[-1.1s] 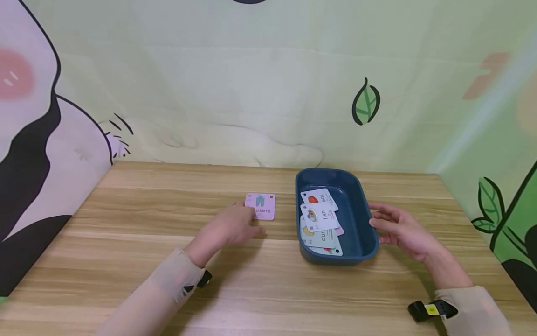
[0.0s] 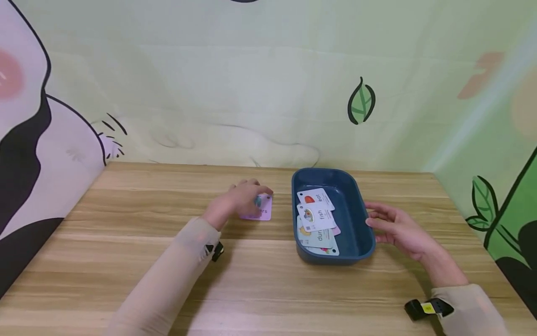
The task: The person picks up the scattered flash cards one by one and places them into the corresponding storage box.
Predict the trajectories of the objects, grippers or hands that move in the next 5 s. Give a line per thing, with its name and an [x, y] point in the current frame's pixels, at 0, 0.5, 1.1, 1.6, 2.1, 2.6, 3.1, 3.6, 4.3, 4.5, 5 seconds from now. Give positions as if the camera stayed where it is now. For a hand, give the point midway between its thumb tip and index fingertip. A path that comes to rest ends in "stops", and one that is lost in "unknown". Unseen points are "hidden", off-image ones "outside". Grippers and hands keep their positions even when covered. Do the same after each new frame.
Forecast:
pink trousers flash card: [257, 207] [255, 207] [250, 209] [249, 214] [257, 208] [262, 182] [285, 184] [305, 201] [320, 212] [319, 223] [318, 232]
left hand: [264, 201] [263, 201] [256, 197] [248, 196] [249, 191] [247, 172] [265, 178] [283, 190] [302, 200] [302, 206] [301, 208]

